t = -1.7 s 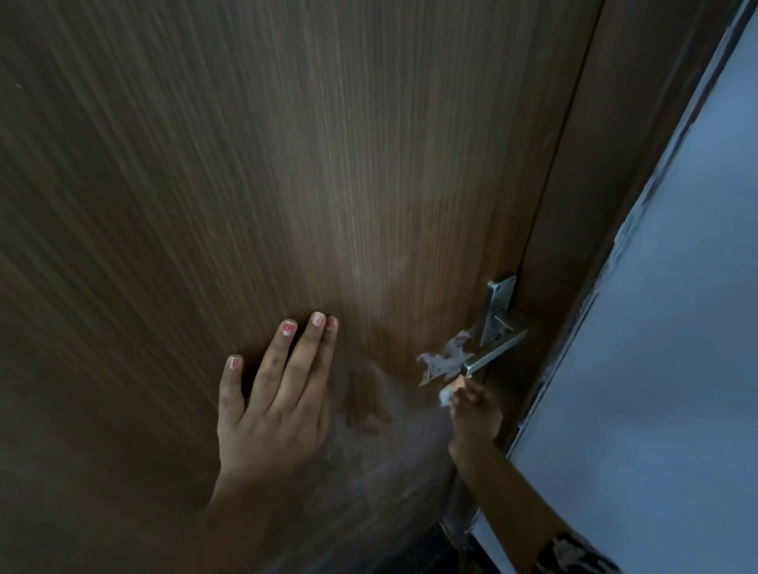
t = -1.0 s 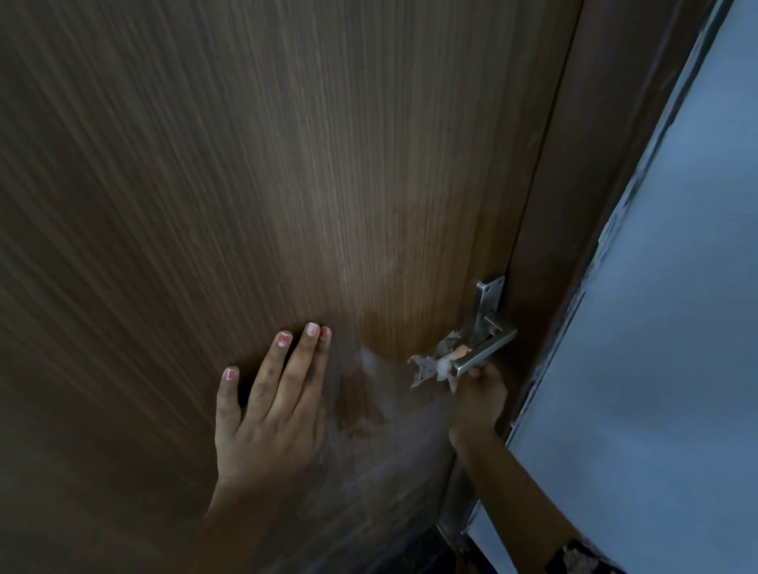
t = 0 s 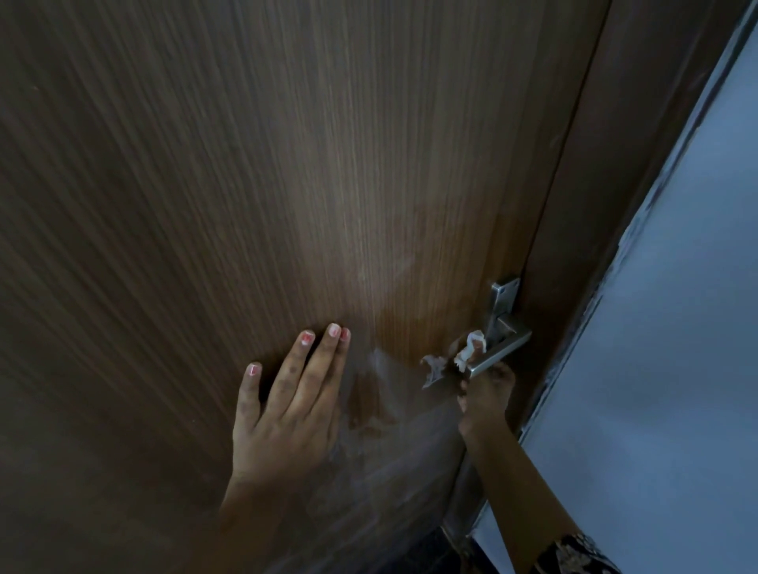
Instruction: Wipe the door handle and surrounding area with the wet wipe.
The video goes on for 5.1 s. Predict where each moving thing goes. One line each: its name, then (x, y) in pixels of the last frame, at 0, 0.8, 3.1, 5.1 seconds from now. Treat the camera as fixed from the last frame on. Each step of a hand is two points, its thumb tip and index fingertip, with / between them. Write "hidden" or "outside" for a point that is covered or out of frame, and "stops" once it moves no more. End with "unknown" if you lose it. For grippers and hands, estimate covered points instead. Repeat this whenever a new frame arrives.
white and orange wet wipe: (470, 348) (449, 350) (375, 406) (443, 362)
left hand: (330, 383)/(336, 332) (335, 386)/(341, 335) (332, 386)/(336, 333) (335, 368)/(343, 315)
right hand: (468, 348)/(481, 351) (413, 378)/(452, 346) (336, 480)/(353, 417) (415, 414)/(445, 356)

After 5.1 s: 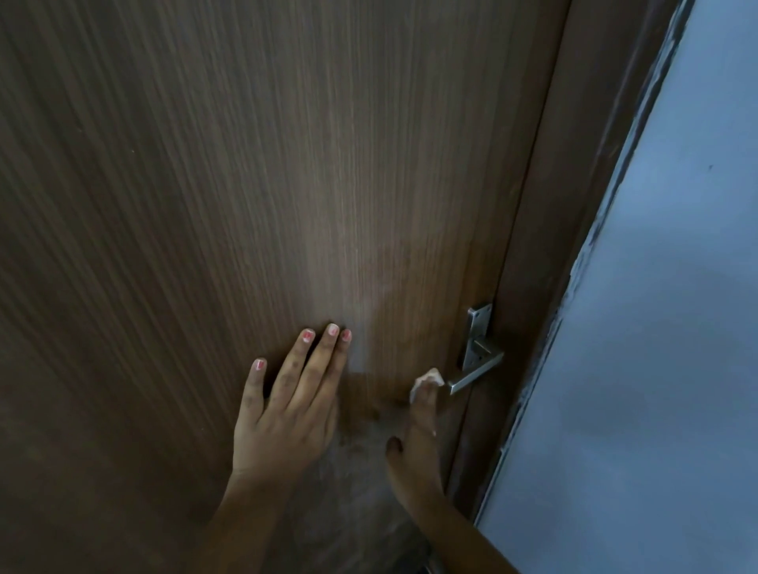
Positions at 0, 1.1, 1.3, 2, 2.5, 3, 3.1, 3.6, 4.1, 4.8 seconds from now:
white and orange wet wipe: (426, 381) (457, 348) (478, 337) (453, 375) (478, 372) (454, 378) (451, 382) (476, 380) (471, 366) (465, 363)
left hand: (329, 382)/(338, 333) (384, 396)/(405, 339) (408, 380)/(417, 343) (431, 372)/(439, 374) (441, 386)/(460, 386) (419, 402)/(433, 401) (411, 404)/(425, 402) (440, 421)/(449, 400) (450, 412)/(460, 397) (463, 415)/(456, 396)
right hand: (401, 432)/(428, 375) (466, 344)/(458, 335) (480, 345)/(484, 323) (473, 366)/(454, 348) (487, 366)/(472, 363) (491, 362)/(451, 358) (487, 369)/(447, 364) (477, 381)/(469, 376) (476, 378)/(480, 365) (462, 387)/(462, 372)

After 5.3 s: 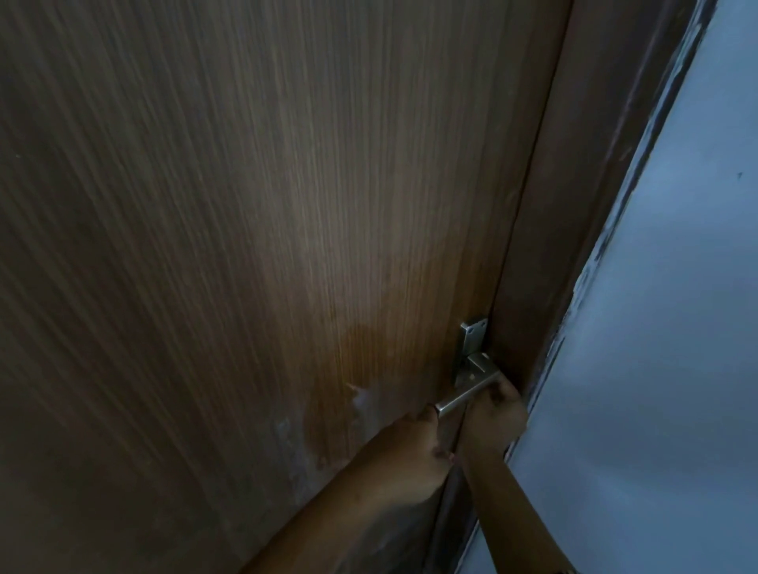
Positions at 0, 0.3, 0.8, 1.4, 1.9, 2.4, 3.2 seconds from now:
white and orange wet wipe: (474, 364) (484, 355) (496, 357) (460, 363) (478, 315) (485, 349) (450, 392)
left hand: (456, 446)/(440, 393) (455, 441)/(438, 401) (459, 427)/(444, 417) (464, 419)/(454, 387) (464, 414)/(458, 377) (469, 421)/(457, 395) (457, 436)/(450, 400)
right hand: (479, 378)/(481, 363) (482, 384)/(482, 370) (504, 371)/(503, 352) (464, 357)/(461, 365) (477, 339)/(468, 320) (490, 345)/(478, 337) (452, 419)/(450, 411)

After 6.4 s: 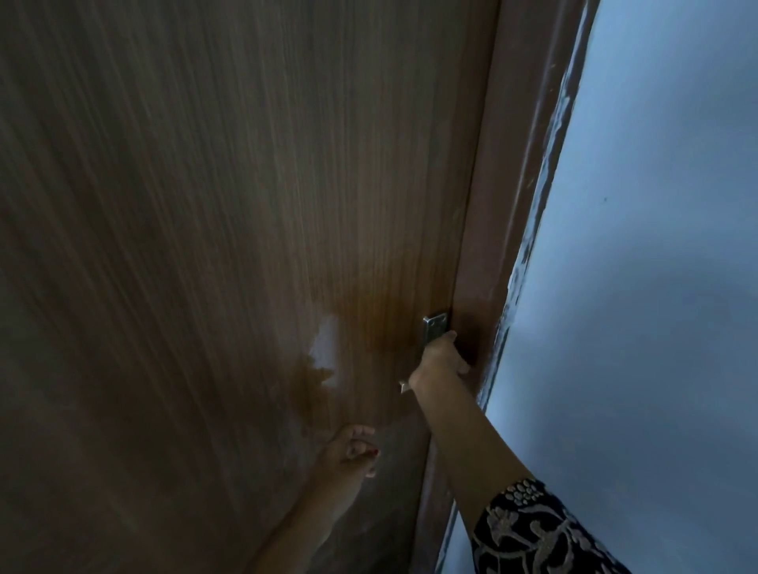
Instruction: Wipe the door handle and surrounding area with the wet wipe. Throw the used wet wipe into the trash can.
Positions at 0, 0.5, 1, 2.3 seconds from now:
white and orange wet wipe: hidden hidden (439, 458) outside

